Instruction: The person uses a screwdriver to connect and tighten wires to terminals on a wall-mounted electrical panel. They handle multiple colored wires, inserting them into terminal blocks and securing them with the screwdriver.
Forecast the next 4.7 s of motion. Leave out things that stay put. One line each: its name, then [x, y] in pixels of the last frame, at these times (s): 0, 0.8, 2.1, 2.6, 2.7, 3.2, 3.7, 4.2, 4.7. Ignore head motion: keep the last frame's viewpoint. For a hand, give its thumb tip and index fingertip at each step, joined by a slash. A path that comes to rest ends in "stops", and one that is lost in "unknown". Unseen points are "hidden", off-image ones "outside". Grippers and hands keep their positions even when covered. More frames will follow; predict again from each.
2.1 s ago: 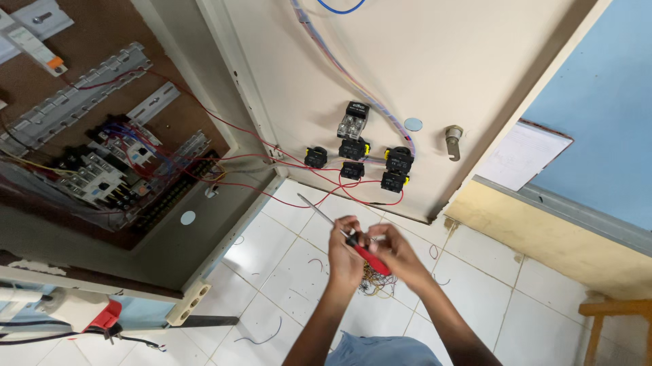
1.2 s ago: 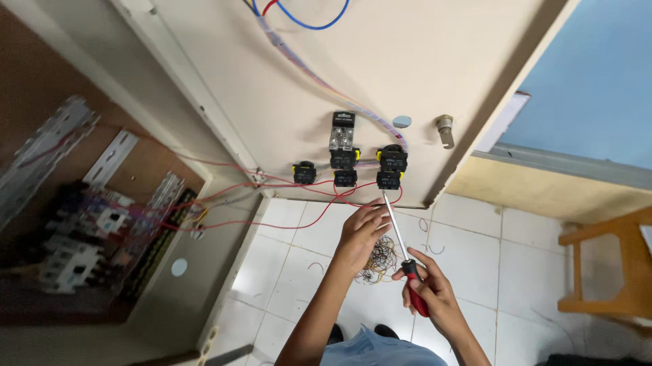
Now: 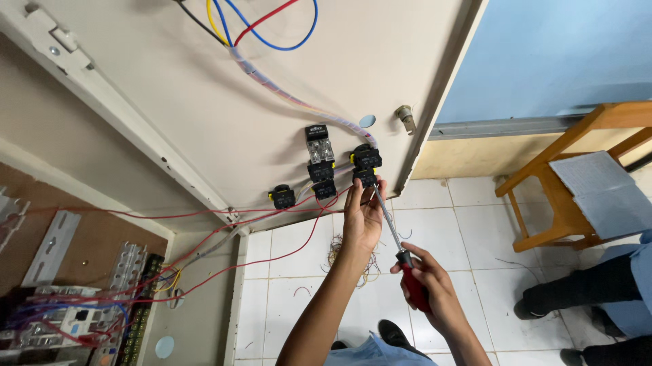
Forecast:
red-handled screwdriver: [401, 252] [405, 246] [405, 254] [402, 256] [401, 257] [400, 258] [408, 261] [396, 211] [386, 203]
long red wire with hooked end: [250, 263] [250, 263] [250, 263] [250, 263] [250, 263] [250, 263] [252, 262] [243, 262] [245, 293]
short red jumper wire: hidden hidden hidden hidden hidden [350, 212] [341, 219] [320, 242] [343, 223]
left hand: [358, 182]/[367, 176] [360, 180]/[364, 180] [373, 199]/[367, 181] [376, 193]/[359, 188] [376, 191]/[359, 189] [382, 197]/[363, 199] [366, 204]/[370, 199] [327, 245]/[303, 246] [349, 226]/[341, 237]
right hand: [413, 272]/[402, 245] [421, 260]/[401, 248] [405, 267]/[403, 250] [401, 267]/[401, 250] [410, 261]/[393, 250] [395, 262]/[398, 258] [396, 265]/[393, 261] [379, 212]/[383, 214] [367, 198]/[368, 200]

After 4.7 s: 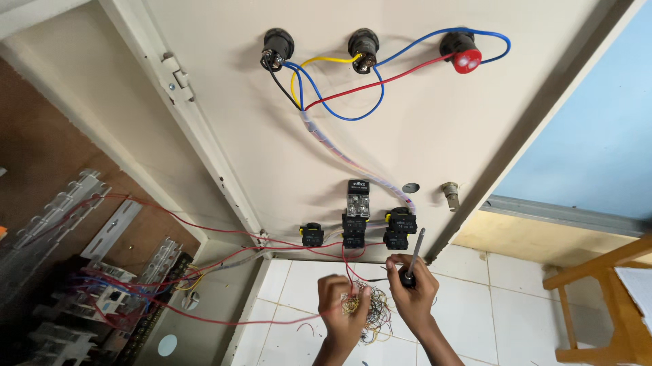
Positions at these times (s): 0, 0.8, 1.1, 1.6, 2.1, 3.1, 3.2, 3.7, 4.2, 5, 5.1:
red-handled screwdriver: [410, 272] [411, 328] [404, 327] [406, 326] [408, 316] [409, 314] [409, 313] [403, 314] [407, 312] [410, 319] [402, 318]
long red wire with hooked end: [250, 322] [274, 289] [275, 284] [274, 290] [275, 286] [275, 287] [275, 285] [273, 286] [271, 287] [262, 299] [263, 306]
short red jumper wire: [362, 279] hidden hidden hidden hidden hidden hidden hidden hidden [379, 270] [379, 270]
left hand: [366, 286]/[355, 294] [382, 243]/[385, 241] [385, 242]/[385, 240] [385, 241]/[384, 241] [385, 237]/[383, 240] [384, 236]/[382, 242] [383, 235]/[382, 242] [384, 235]/[381, 241] [383, 236]/[381, 242] [372, 247]/[373, 248] [369, 249]/[369, 252]
right hand: [391, 262]/[392, 264] [409, 347]/[398, 311] [402, 339]/[391, 308] [403, 338]/[393, 305] [418, 325]/[394, 311] [414, 316]/[400, 308] [404, 319]/[403, 313] [400, 316]/[401, 302] [406, 318]/[400, 300] [392, 320]/[395, 313] [387, 309]/[390, 291]

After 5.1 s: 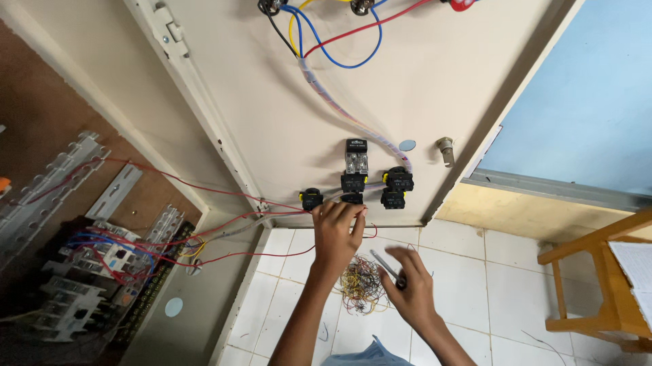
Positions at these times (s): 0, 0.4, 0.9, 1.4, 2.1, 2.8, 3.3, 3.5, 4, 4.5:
red-handled screwdriver: [395, 277] [363, 252] [377, 260] [409, 284] [386, 296] [371, 279] [369, 272] stops
long red wire with hooked end: [260, 253] [237, 254] [222, 260] [230, 288] [192, 278] stops
short red jumper wire: [374, 233] [357, 227] [353, 238] stops
left hand: [364, 211]/[364, 214] [355, 224]/[359, 221] [322, 240]/[314, 227] [296, 277]/[297, 281] [350, 217]/[351, 215] [349, 211]/[351, 207] [352, 199]/[342, 197] [351, 200]/[336, 200] [352, 202]/[342, 200] [350, 205]/[342, 199]
right hand: [381, 269]/[385, 252] [350, 250]/[349, 248] [362, 256]/[359, 247] [397, 285]/[398, 274] [383, 306]/[376, 270] [368, 288]/[363, 256] [374, 276]/[362, 256] [356, 280]/[358, 258] [362, 280]/[364, 268] [375, 279]/[358, 254]

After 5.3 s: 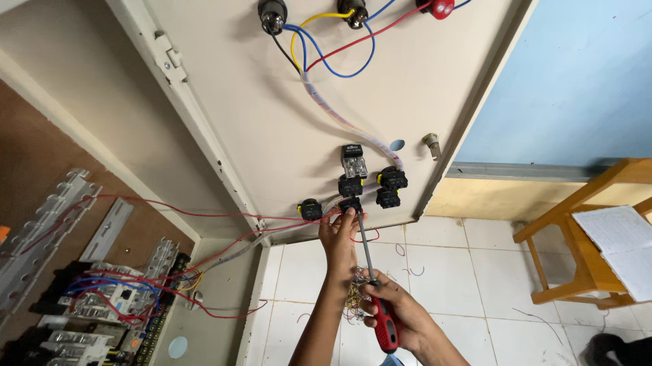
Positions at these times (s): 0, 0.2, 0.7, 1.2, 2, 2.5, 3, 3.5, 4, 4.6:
red-handled screwdriver: [373, 281] [376, 278] [383, 270] [388, 268] [390, 259] [399, 259] [417, 242] [392, 267] [379, 264] [383, 246]
short red jumper wire: [368, 240] [368, 240] [368, 240] [368, 240] [368, 240] [368, 240] [350, 223] [343, 227] stops
longest red wire: [192, 213] [192, 213] [192, 213] [192, 213] [196, 210] [195, 205] [191, 239] [203, 232] [196, 230] [196, 230]
left hand: [351, 211]/[342, 207] [352, 210]/[344, 207] [356, 215]/[340, 204] [364, 209]/[348, 202] [359, 207]/[360, 205] [361, 200]/[361, 196] [349, 224]/[347, 223] [316, 253]/[324, 257] [349, 229]/[347, 216] [337, 196]/[333, 198]
right hand: [364, 291]/[361, 275] [386, 286]/[358, 274] [374, 281]/[375, 262] [380, 277]/[381, 259] [389, 266]/[375, 249] [393, 265]/[385, 258] [409, 256]/[407, 233] [398, 282]/[385, 269] [390, 289]/[371, 258] [391, 266]/[385, 241]

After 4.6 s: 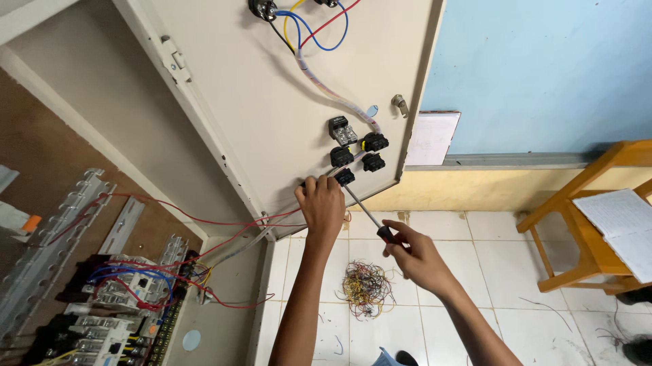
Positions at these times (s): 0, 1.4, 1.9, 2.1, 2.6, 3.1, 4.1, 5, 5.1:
red-handled screwdriver: [382, 230] [383, 233] [391, 236] [399, 240] [370, 245] [354, 237] [417, 217] [422, 214] [414, 217]
short red jumper wire: [347, 217] [343, 218] [346, 219] [344, 231] [338, 260] [354, 270] [390, 270] [416, 235] [411, 223]
longest red wire: [204, 222] [204, 222] [204, 224] [207, 230] [198, 239] [197, 239] [212, 232] [211, 245] [211, 243]
medium-length red wire: [257, 222] [254, 230] [257, 237] [260, 250] [250, 267] [252, 272] [258, 262] [247, 270] [249, 274]
left hand: [337, 187]/[332, 188] [331, 195]/[330, 195] [348, 221]/[347, 222] [342, 239]/[343, 242] [338, 261]/[340, 255] [342, 254]/[344, 257] [349, 254]/[354, 246] [337, 272]/[331, 286] [339, 273]/[333, 287]
right hand: [390, 248]/[383, 226] [405, 251]/[390, 235] [408, 264]/[403, 234] [406, 268]/[398, 254] [369, 268]/[372, 258] [354, 263]/[358, 248] [403, 246]/[417, 234] [425, 227]/[428, 218] [419, 228]/[420, 220]

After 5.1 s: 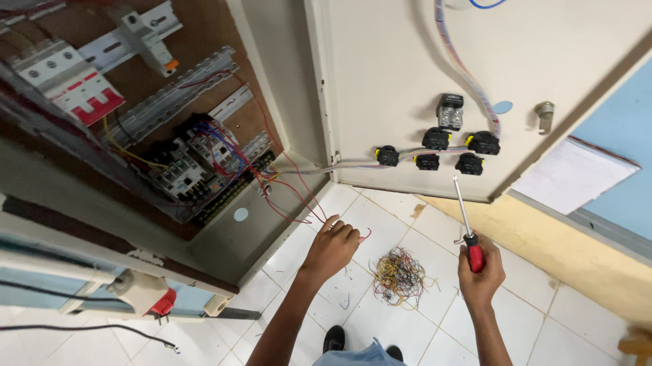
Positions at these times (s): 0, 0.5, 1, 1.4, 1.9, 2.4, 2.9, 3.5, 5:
red-handled screwdriver: [470, 235] [461, 249] [411, 245] [405, 229] [289, 160] [248, 129] [239, 121] [237, 116] [239, 108]
longest red wire: [281, 149] [285, 158] [305, 176] [300, 158] [247, 98] stops
left hand: [363, 236]/[351, 244] [365, 250]/[362, 252] [379, 267]/[382, 270] [380, 254]/[376, 259] [264, 146]/[259, 115] [222, 113]/[208, 85] [217, 109]/[203, 79] [224, 108]/[223, 86] [231, 99]/[244, 87]
right hand: [468, 248]/[474, 241] [453, 262]/[465, 258] [396, 262]/[409, 253] [399, 249]/[409, 237] [310, 187]/[300, 158] [271, 159]/[258, 135] [262, 149]/[245, 127] [256, 143]/[250, 122] [268, 131]/[263, 129]

